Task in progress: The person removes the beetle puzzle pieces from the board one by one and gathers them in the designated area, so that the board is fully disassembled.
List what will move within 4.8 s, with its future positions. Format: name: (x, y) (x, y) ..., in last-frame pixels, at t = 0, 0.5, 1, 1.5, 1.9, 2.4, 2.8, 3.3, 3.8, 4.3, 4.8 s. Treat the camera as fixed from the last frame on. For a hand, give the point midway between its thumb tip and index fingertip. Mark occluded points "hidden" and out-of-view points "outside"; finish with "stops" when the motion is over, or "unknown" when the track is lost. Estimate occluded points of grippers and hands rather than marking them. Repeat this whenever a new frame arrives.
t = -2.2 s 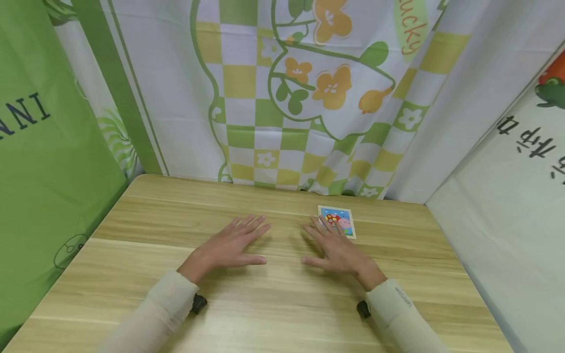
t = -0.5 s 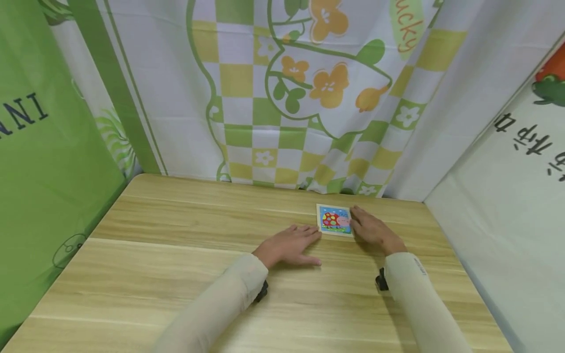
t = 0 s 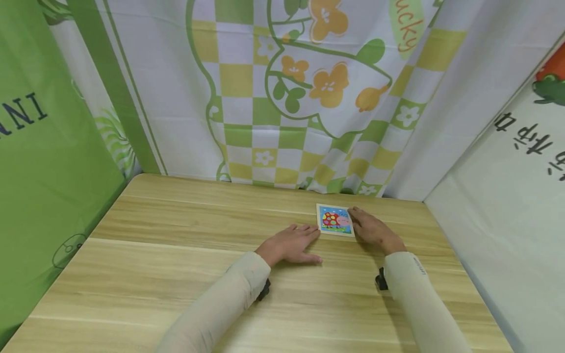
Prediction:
wooden beetle puzzle board: (335, 220) (333, 221) (325, 226) (308, 235) (294, 243) (281, 248) stops
right hand: (353, 215) (352, 215) (344, 221) (329, 232) (316, 239) (304, 245) (303, 245) (300, 238) (299, 241) stops

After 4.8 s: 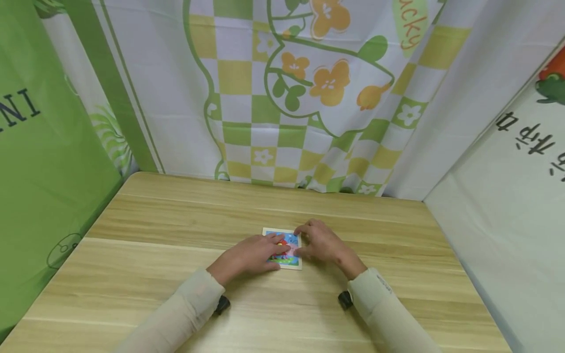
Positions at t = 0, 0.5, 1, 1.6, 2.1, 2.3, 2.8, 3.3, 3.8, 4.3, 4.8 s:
blue corner puzzle piece: (293, 238) (293, 238) (293, 238) (293, 238) (293, 238) (292, 238) (292, 238) (292, 239) (301, 237) (331, 233) (353, 233)
right hand: (298, 243) (297, 243) (299, 247) (298, 243) (298, 242) (298, 242) (299, 241) (301, 234) (310, 231) (339, 225) (360, 225)

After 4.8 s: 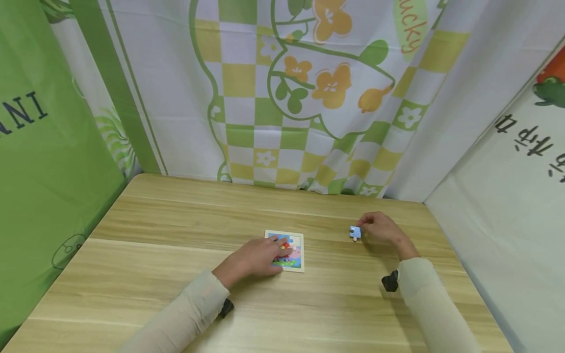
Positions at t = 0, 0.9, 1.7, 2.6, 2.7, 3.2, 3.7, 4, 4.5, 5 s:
blue corner puzzle piece: (355, 233) (367, 231) stops
right hand: (361, 226) (373, 225) (371, 226) (326, 230) (322, 232) (306, 243) (298, 244) (297, 244) (297, 244) (297, 238)

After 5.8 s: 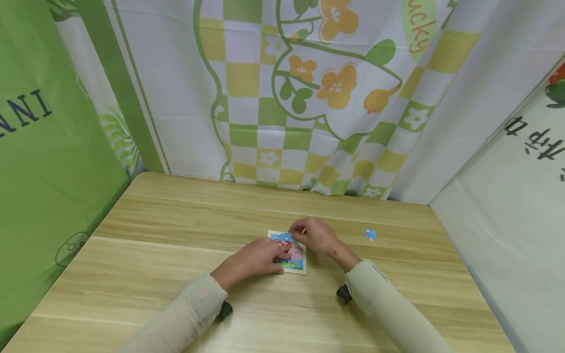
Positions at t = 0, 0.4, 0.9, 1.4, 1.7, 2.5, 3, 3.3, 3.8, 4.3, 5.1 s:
blue and red puzzle piece: (287, 238) (287, 239) (298, 237) (321, 232) (336, 229) (344, 229) stops
right hand: (295, 233) (296, 235) (306, 231) (330, 226) (343, 223) (352, 222) (352, 224) (352, 225) (353, 224) (329, 226) (292, 244)

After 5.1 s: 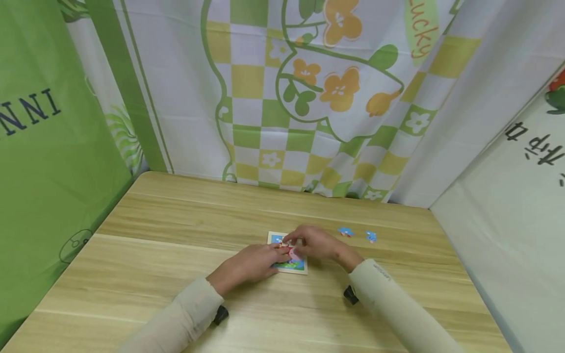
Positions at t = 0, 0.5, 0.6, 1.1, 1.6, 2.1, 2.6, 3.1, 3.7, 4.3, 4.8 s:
blue puzzle piece with red and yellow tip: (277, 239) (277, 239) (277, 239) (276, 240) (277, 240) (277, 240) (280, 238) (302, 231) (320, 228) stops
right hand: (293, 245) (292, 245) (292, 246) (287, 243) (285, 243) (285, 243) (288, 241) (310, 234) (327, 229) stops

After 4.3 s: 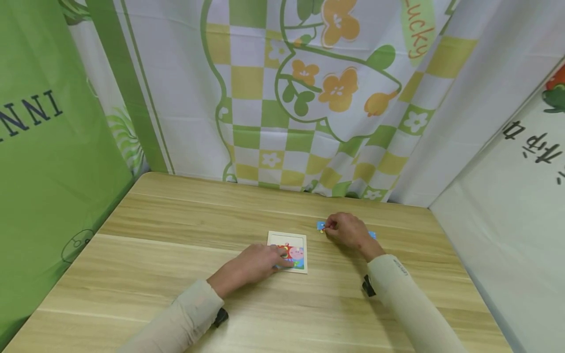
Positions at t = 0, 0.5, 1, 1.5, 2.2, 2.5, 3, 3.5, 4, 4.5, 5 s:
right hand: (329, 229) (330, 229) (330, 229) (314, 239) (306, 254) (306, 254) (306, 253) (306, 253) (307, 249) stops

